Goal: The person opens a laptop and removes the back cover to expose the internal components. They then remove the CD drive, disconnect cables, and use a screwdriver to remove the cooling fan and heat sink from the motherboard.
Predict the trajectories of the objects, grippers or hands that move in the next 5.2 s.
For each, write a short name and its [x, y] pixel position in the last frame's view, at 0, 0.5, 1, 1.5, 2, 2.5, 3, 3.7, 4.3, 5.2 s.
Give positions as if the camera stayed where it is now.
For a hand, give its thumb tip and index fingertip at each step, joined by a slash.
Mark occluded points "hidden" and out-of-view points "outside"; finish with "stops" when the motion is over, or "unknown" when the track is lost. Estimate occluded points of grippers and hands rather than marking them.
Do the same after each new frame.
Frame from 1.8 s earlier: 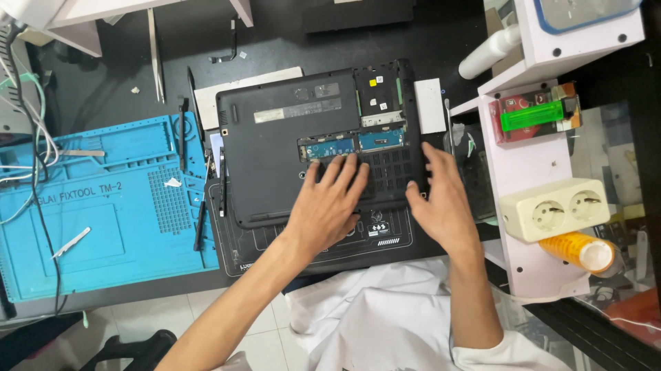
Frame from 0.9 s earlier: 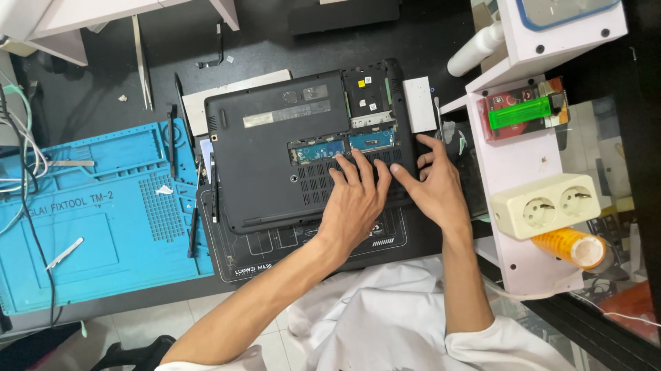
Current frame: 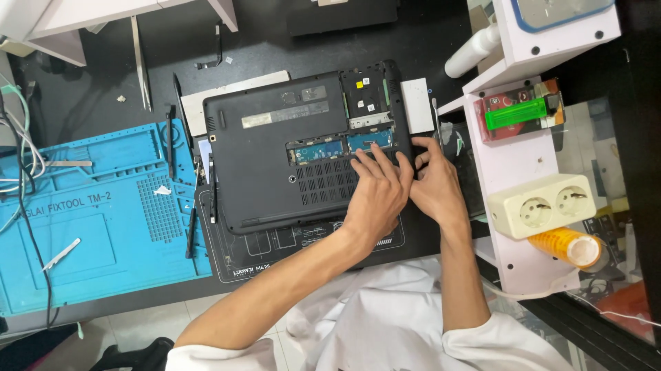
black laptop back cover: [308, 146] [309, 146] [310, 145] [309, 147] [310, 146] [315, 145] [306, 154] [290, 145] [326, 105] [310, 87]
left hand: [387, 210]/[394, 151] [386, 210]/[395, 151] [402, 214]/[393, 151] [403, 185]/[412, 150] [405, 188]/[414, 152] [258, 176]/[220, 153] [218, 188]/[205, 181] [173, 175]/[163, 159] [212, 138]/[209, 115] [197, 104]/[194, 85]
right hand: [396, 171]/[416, 141] [398, 169]/[415, 142] [400, 170]/[416, 141] [423, 176]/[424, 157] [411, 193]/[425, 167] [433, 175]/[426, 173] [404, 166]/[412, 145] [451, 122]/[430, 72] [451, 121]/[438, 62] [422, 88]/[413, 39]

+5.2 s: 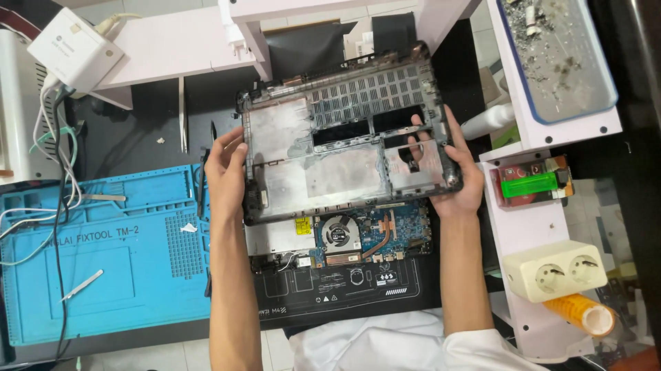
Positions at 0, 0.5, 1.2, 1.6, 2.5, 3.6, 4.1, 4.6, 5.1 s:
black laptop back cover: [347, 138] [323, 167] [187, 230] [148, 253] [152, 246] stops
silver CD drive with yellow label: [281, 233] [281, 233] [281, 233] [281, 233] [281, 233] [281, 233] [279, 216] stops
left hand: [243, 147]/[240, 129] [224, 188]/[223, 174] [152, 322]/[149, 316] [142, 346]/[133, 345] [134, 343]/[113, 346] [273, 216]/[250, 188] [247, 216]/[231, 202] [241, 218]/[234, 204] [238, 218]/[231, 204]
right hand: [453, 148]/[444, 103] [425, 161]/[415, 122] [220, 159]/[194, 143] [158, 174]/[129, 165] [177, 167]/[155, 148] [392, 202]/[408, 159] [376, 207]/[384, 180] [320, 237]/[313, 215] [319, 238]/[311, 217]

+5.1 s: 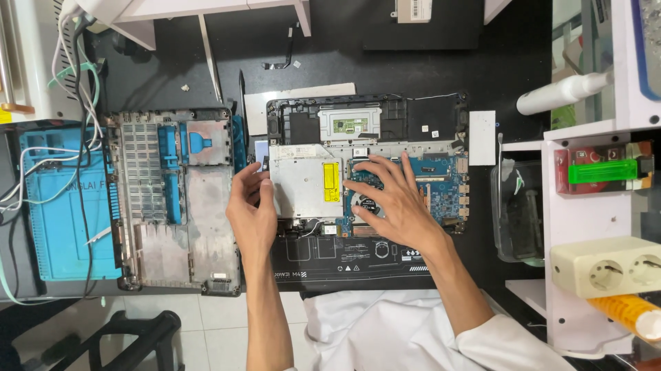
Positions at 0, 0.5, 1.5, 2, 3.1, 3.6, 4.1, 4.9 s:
silver CD drive with yellow label: [307, 182] [306, 183] [307, 183] [306, 182] [303, 182] [304, 183] [304, 183] [294, 192]
left hand: [266, 182]/[259, 166] [266, 180]/[259, 166] [269, 179]/[260, 169] [288, 188]/[264, 172] [289, 203]/[259, 188] [277, 198]/[255, 185] [276, 221]/[261, 187] [260, 196]/[262, 196]
right hand: [353, 212]/[345, 188] [354, 215]/[345, 189] [356, 216]/[345, 192] [355, 216]/[344, 192] [352, 216]/[341, 193] [354, 215]/[342, 194] [354, 214]/[343, 194] [357, 214]/[336, 198]

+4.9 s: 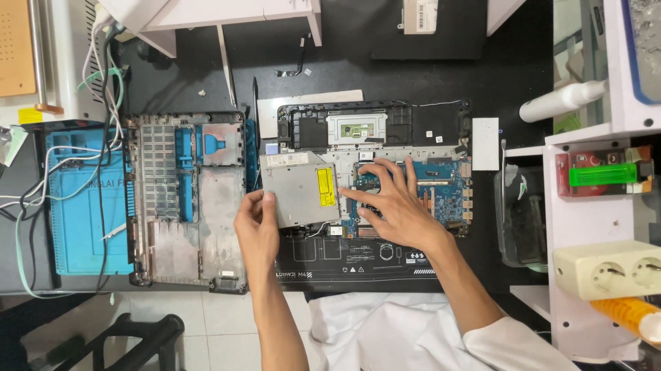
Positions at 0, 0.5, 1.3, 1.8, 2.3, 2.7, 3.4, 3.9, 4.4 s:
laptop body with blue motherboard: [374, 169] [374, 169] [374, 169] [374, 169] [374, 171] [374, 174] [371, 168] [380, 178] [370, 204]
silver CD drive with yellow label: [301, 190] [309, 175] [447, 11] [449, 12] stops
left hand: [269, 194]/[271, 194] [270, 186]/[275, 180] [413, 9]/[409, 8] [413, 17]/[402, 4] [293, 153]/[285, 133] [290, 169]/[274, 149] [287, 167]/[265, 149] [310, 120]/[286, 92] [383, 120]/[367, 129]
right hand: [361, 213]/[341, 196] [371, 198]/[370, 170] [442, 182]/[442, 168] [446, 183]/[442, 171] [476, 159]/[489, 133] [466, 168]/[480, 152] [465, 164]/[472, 142] [477, 162]/[477, 136] [463, 162]/[450, 142]

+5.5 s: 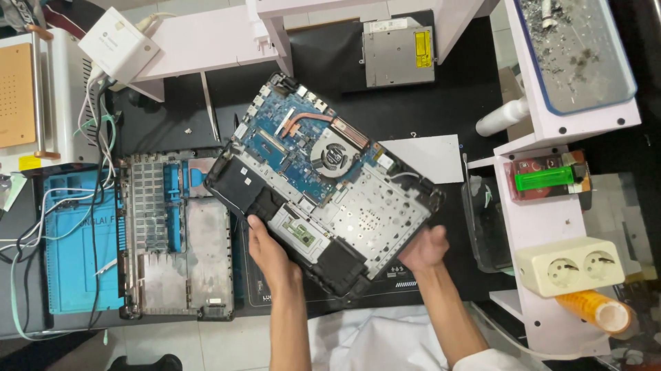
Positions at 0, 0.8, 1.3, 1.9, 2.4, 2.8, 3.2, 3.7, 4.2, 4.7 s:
laptop body with blue motherboard: [324, 188] [359, 204] [360, 189] [366, 189] [366, 189] [366, 187] [362, 187] stops
left hand: [252, 217]/[269, 206] [261, 202]/[266, 209] [266, 196]/[275, 204] [263, 213]/[262, 206] [234, 194]/[237, 187] [233, 203]/[238, 200] [278, 191]/[273, 185] [284, 191]/[265, 183] [284, 190]/[267, 190] [246, 204]/[238, 204]
right hand: [442, 230]/[393, 207] [441, 187]/[436, 165] [433, 157]/[434, 142] [437, 151]/[434, 141] [435, 147]/[429, 139] [434, 146]/[429, 137] [432, 147]/[427, 137] [426, 147]/[438, 130] [422, 147]/[442, 131] [421, 148]/[446, 137]

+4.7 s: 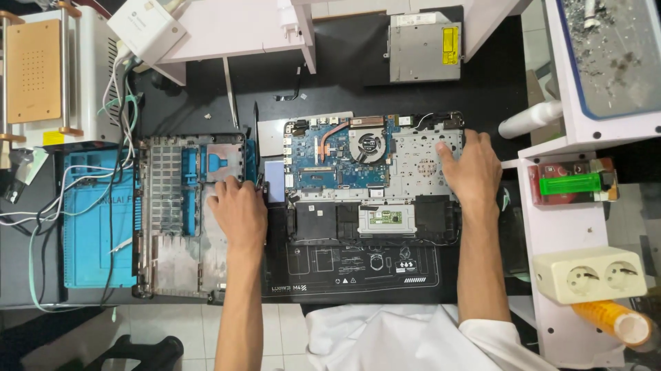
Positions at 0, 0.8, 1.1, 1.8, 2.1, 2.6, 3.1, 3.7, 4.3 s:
black precision screwdriver: hidden hidden [278, 214] [310, 230] [324, 225] [326, 227] [312, 240] [266, 228] [276, 232]
left hand: [258, 192]/[250, 191] [250, 172]/[245, 176] [235, 158]/[233, 159] [300, 182]/[300, 184] [311, 182]/[311, 186] [308, 185]/[308, 189] [290, 191]/[293, 193] [233, 191]/[236, 195] [245, 192]/[245, 195]
right hand: [439, 147]/[465, 137] [427, 157]/[466, 130] [412, 154]/[437, 126] [302, 201]/[303, 181] [320, 195]/[317, 188] [320, 200]/[317, 191] [303, 197]/[304, 198] [250, 197]/[238, 187] [257, 208]/[257, 203]

